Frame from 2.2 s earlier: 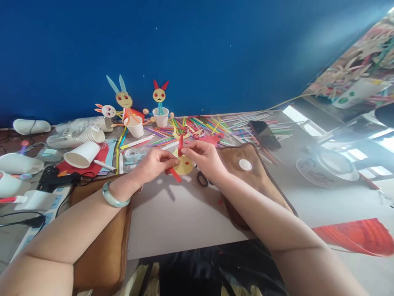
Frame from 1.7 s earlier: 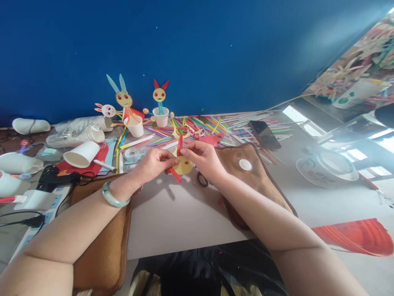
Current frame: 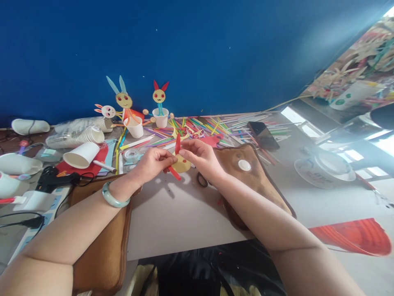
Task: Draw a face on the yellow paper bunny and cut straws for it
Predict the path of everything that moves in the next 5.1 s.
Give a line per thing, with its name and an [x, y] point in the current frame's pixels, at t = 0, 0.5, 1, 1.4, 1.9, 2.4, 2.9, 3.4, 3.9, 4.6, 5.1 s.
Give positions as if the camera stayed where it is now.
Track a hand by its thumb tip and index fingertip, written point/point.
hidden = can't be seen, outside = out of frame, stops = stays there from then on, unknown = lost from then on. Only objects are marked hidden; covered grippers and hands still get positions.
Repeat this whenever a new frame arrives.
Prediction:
yellow paper bunny head: [182, 164] [177, 153] [176, 152] [178, 157] [179, 160] [179, 160] [179, 160] [180, 160] [177, 164] stops
red paper bunny ear: [178, 145] [172, 139] [168, 135] [171, 137] [174, 139] [173, 140] [173, 139] [176, 138] [171, 144] stops
red paper bunny ear: [175, 173] [171, 164] [176, 165] [194, 134] [189, 139] [187, 140] [185, 140] [187, 140] [182, 142] stops
left hand: [179, 158]/[176, 164] [173, 150]/[170, 154] [172, 149]/[169, 153] [175, 150]/[172, 154] [177, 153]/[174, 157] [176, 153]/[172, 158] [176, 153]/[172, 159] [177, 148]/[177, 157] [177, 153]/[177, 156] [175, 154]/[174, 158] [177, 155]/[174, 159]
right hand: [180, 151]/[180, 146] [174, 160]/[181, 167] [180, 165]/[183, 166] [192, 140]/[196, 144] [186, 144]/[188, 147] [184, 146]/[187, 149] [184, 147]/[187, 150] [185, 147]/[188, 149] [180, 151]/[185, 153] [177, 154]/[183, 151] [179, 152]/[184, 148]

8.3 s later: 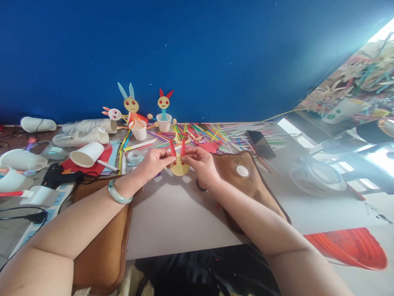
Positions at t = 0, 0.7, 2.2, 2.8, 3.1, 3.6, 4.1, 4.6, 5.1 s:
yellow paper bunny head: [180, 167] [179, 166] [179, 165] [177, 167] [179, 168] [177, 186] [179, 189] stops
red paper bunny ear: [172, 149] [172, 147] [173, 147] [173, 149] [173, 152] [168, 170] [171, 174] stops
red paper bunny ear: [183, 148] [182, 147] [184, 145] [185, 148] [183, 151] [175, 167] [179, 171] stops
white marker pen with black end: hidden hidden hidden hidden hidden [176, 162] [176, 162] [177, 162] [186, 147]
left hand: [176, 157]/[176, 161] [176, 155]/[175, 160] [179, 158]/[177, 161] [178, 160]/[174, 164] [170, 143]/[165, 138] [188, 229]/[186, 218] [196, 244]/[191, 205] [198, 242]/[190, 205] [199, 242]/[194, 206]
right hand: [181, 156]/[185, 153] [180, 156]/[185, 152] [180, 156]/[184, 153] [179, 158]/[183, 153] [180, 160]/[183, 154] [176, 179]/[175, 169] [178, 181]/[173, 164] [178, 161]/[182, 163] [185, 150]/[183, 149]

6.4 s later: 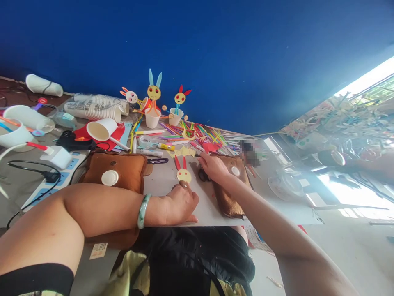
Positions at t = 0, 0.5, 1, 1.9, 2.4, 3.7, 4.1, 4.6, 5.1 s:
white marker pen with black end: [199, 150] [200, 152] [208, 160] [216, 171] [215, 174] [214, 175] [206, 176] [201, 177] [201, 177]
right hand: [198, 157]/[199, 160] [200, 157]/[198, 158] [212, 165]/[203, 155] [205, 168]/[194, 170] [202, 173]/[203, 175] [205, 175]/[205, 173] [199, 178]/[198, 175] [195, 178]/[195, 177] [195, 179]/[194, 177]

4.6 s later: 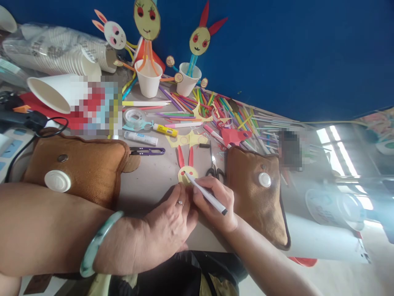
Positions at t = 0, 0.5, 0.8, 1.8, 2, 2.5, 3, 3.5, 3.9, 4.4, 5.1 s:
white marker pen with black end: [206, 194] [205, 193] [202, 193] [202, 192] [202, 191] [204, 190] [206, 189] [207, 189] [215, 187] [214, 185] [217, 183]
right hand: [196, 186]/[196, 186] [196, 189]/[195, 186] [195, 189]/[194, 187] [194, 187]/[194, 186] [194, 186]/[193, 186] [195, 185]/[195, 185] [197, 184]/[198, 184] [199, 184]/[199, 183] [207, 181]/[209, 180] [205, 179]/[206, 179] [207, 176]/[207, 180]

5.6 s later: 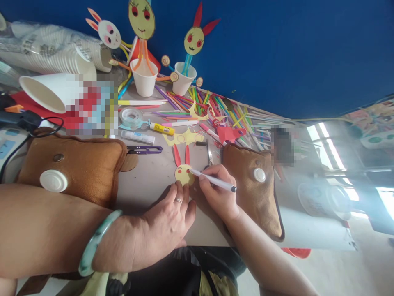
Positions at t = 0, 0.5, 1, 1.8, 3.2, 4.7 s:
white marker pen with black end: [213, 179] [214, 178] [214, 178] [214, 179] [211, 180] [228, 177]
right hand: [202, 174]/[204, 177] [203, 174]/[204, 176] [204, 173]/[205, 177] [204, 174]/[205, 177] [200, 174]/[201, 177] [216, 172]/[219, 168]

